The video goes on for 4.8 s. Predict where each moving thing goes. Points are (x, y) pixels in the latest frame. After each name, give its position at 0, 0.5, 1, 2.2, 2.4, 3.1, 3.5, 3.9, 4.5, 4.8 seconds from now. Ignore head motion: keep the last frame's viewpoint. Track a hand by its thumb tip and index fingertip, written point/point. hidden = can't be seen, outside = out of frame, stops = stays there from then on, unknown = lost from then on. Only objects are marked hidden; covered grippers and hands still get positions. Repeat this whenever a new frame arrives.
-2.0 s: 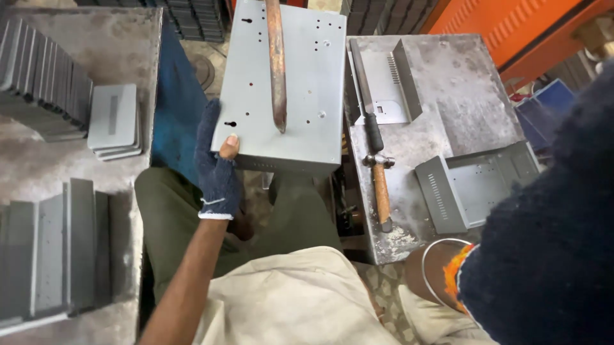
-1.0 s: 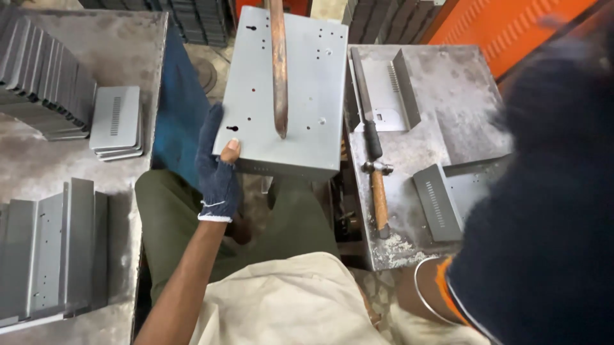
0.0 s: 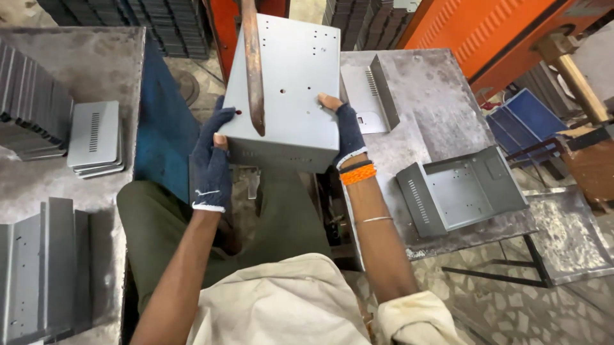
gray metal enclosure with vented ends: (285, 93) (285, 93) (282, 91) (296, 90) (296, 84) (264, 111) (263, 113) (261, 112) (251, 99) (256, 103)
ball-peen hammer with wooden handle: (357, 201) (357, 201) (357, 201) (357, 201) (357, 201) (353, 195) (352, 192) (247, 204) (241, 197) (224, 189)
left hand: (224, 131)/(233, 113) (227, 137)/(233, 122) (223, 136)/(233, 120) (228, 133)/(243, 120) (228, 127)/(242, 115) (228, 124)/(212, 119) (228, 131)/(224, 129) (236, 138)/(239, 138) (229, 131)/(216, 124) (230, 144)/(221, 121)
right hand: (328, 100)/(322, 95) (327, 102)/(323, 96) (326, 102)/(321, 95) (344, 112)/(337, 105) (341, 110)/(339, 99) (344, 145)/(361, 142) (350, 182)/(355, 189) (260, 200)/(263, 189) (253, 196)/(262, 181) (255, 192)/(254, 163)

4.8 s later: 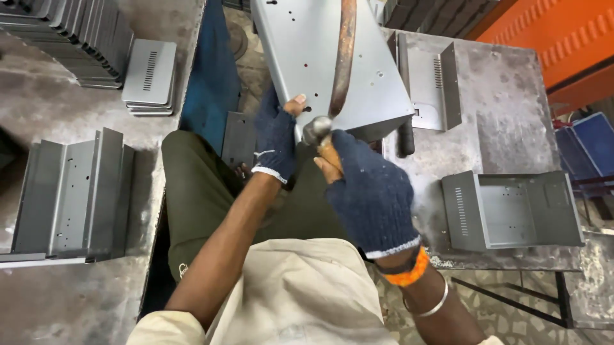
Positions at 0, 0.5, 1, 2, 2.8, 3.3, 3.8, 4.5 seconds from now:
gray metal enclosure with vented ends: (332, 67) (332, 66) (354, 77) (368, 65) (340, 46) (323, 45) (348, 61) (370, 108)
ball-peen hammer with wooden handle: (328, 153) (400, 183) (405, 184) (422, 186) stops
left hand: (296, 106)/(289, 79) (299, 95)/(284, 78) (296, 86)/(292, 63) (340, 135)/(307, 78) (295, 121)/(274, 75) (265, 113)/(249, 82) (300, 114)/(265, 72) (317, 96)/(309, 57)
right hand: (325, 162)/(335, 131) (393, 192)/(398, 179) (407, 105)/(393, 99) (414, 93)/(412, 84) (380, 82)/(376, 73) (366, 82)/(358, 75) (383, 110)/(373, 99) (348, 70)/(356, 91)

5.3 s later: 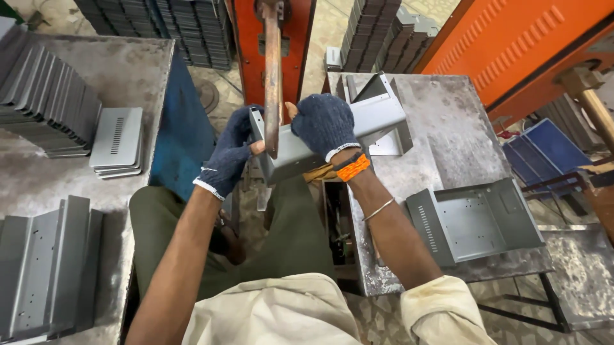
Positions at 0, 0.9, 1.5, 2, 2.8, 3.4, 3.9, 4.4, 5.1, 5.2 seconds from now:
gray metal enclosure with vented ends: (328, 132) (331, 127) (333, 134) (336, 138) (333, 131) (336, 143) (269, 218) (294, 196) (208, 124) (207, 124)
left hand: (268, 143)/(257, 109) (269, 153)/(258, 111) (270, 163)/(260, 120) (271, 163)/(261, 122) (270, 154)/(258, 116) (223, 131)/(266, 125) (196, 193)/(232, 189) (241, 173)/(235, 197) (266, 138)/(255, 133) (265, 137)/(254, 132)
right hand: (291, 107)/(302, 117) (298, 117)/(305, 123) (295, 126)/(308, 134) (298, 129)/(307, 134) (302, 124)/(305, 127) (299, 136)/(305, 138) (324, 175)/(314, 199) (352, 169)/(346, 176) (275, 177)/(287, 140) (276, 177)/(287, 141)

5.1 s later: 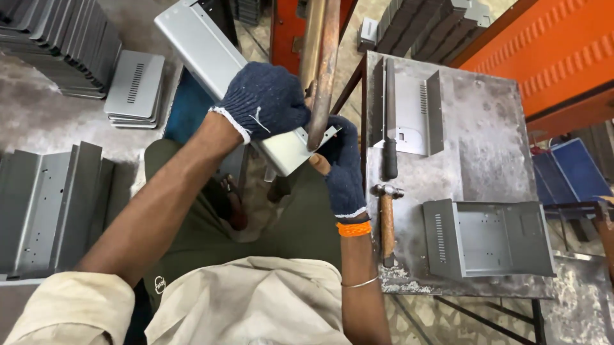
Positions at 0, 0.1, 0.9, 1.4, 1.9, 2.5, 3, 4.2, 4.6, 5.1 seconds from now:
gray metal enclosure with vented ends: (245, 86) (244, 86) (244, 89) (247, 80) (256, 88) (253, 93) (245, 182) (274, 193) (340, 222) (503, 213)
ball-peen hammer with wooden handle: (387, 218) (387, 218) (387, 218) (387, 218) (387, 218) (387, 218) (394, 208) (384, 210) (388, 218) (388, 218)
left hand: (301, 112)/(289, 104) (300, 111)/(288, 103) (302, 109)/(290, 100) (307, 101)/(296, 98) (315, 98)/(303, 94) (309, 111)/(294, 109) (294, 167)/(278, 183) (324, 180)/(311, 204) (407, 233)/(382, 252) (465, 271)/(474, 262)
right hand: (309, 158)/(325, 119) (309, 157)/(326, 120) (308, 153)/(331, 118) (323, 139)/(335, 110) (337, 125)/(335, 109) (339, 133)/(338, 121) (385, 206)/(395, 204) (385, 218)/(393, 197) (466, 226)/(443, 211) (596, 262)/(575, 279)

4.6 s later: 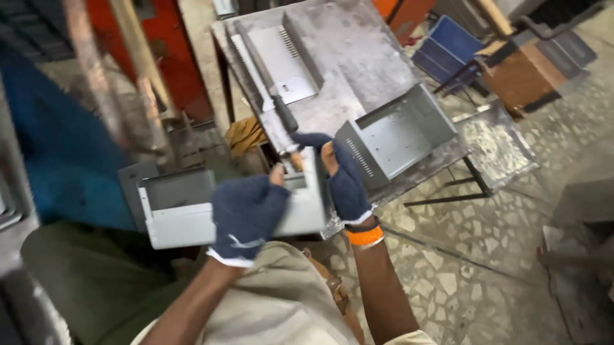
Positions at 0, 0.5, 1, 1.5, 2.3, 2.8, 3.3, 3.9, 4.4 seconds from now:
gray metal enclosure with vented ends: (233, 203) (379, 106) (404, 115) (372, 95) stops
gray U-shaped metal chassis: outside outside outside outside outside (50, 168) (72, 154) (58, 139) outside
left hand: (276, 178)/(268, 209) (337, 179)/(339, 167) (298, 159)/(301, 153) (60, 218)/(60, 209) outside outside outside outside outside
right hand: (327, 139)/(305, 138) (451, 103)/(445, 126) (371, 127)/(379, 139) (103, 219)/(113, 214) (4, 265)/outside (73, 198)/(101, 167) (67, 174)/(108, 142) (60, 176)/(106, 143) outside/(40, 167)

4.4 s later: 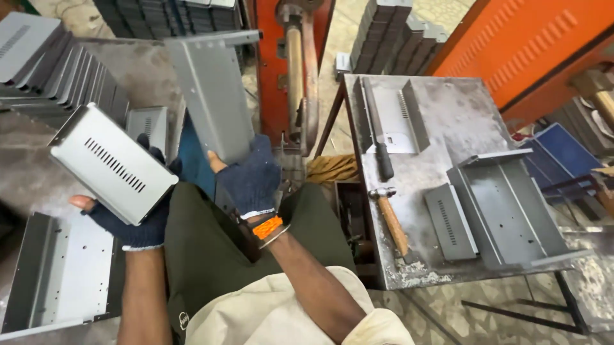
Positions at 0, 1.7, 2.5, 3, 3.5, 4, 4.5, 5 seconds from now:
gray U-shaped metal chassis: (216, 105) (359, 129) (351, 125) (346, 126) (351, 117) (354, 99) (355, 98) (358, 104)
small gray vented end plate: (114, 164) (256, 165) (265, 173) (283, 158) (291, 152) (292, 124) (295, 126) (303, 153)
left hand: (71, 199)/(101, 140) (260, 170)/(280, 159) (252, 166)/(285, 166) (271, 135)/(284, 151) (323, 197)/(275, 148) (320, 170)/(282, 122) (320, 172)/(279, 124) (296, 146)/(270, 121)
right hand: (214, 154)/(250, 142) (344, 150)/(351, 157) (335, 161)/(347, 157) (338, 168)/(335, 163) (344, 158)/(348, 149) (348, 131)/(349, 130) (348, 132)/(351, 131) (362, 152)/(363, 141)

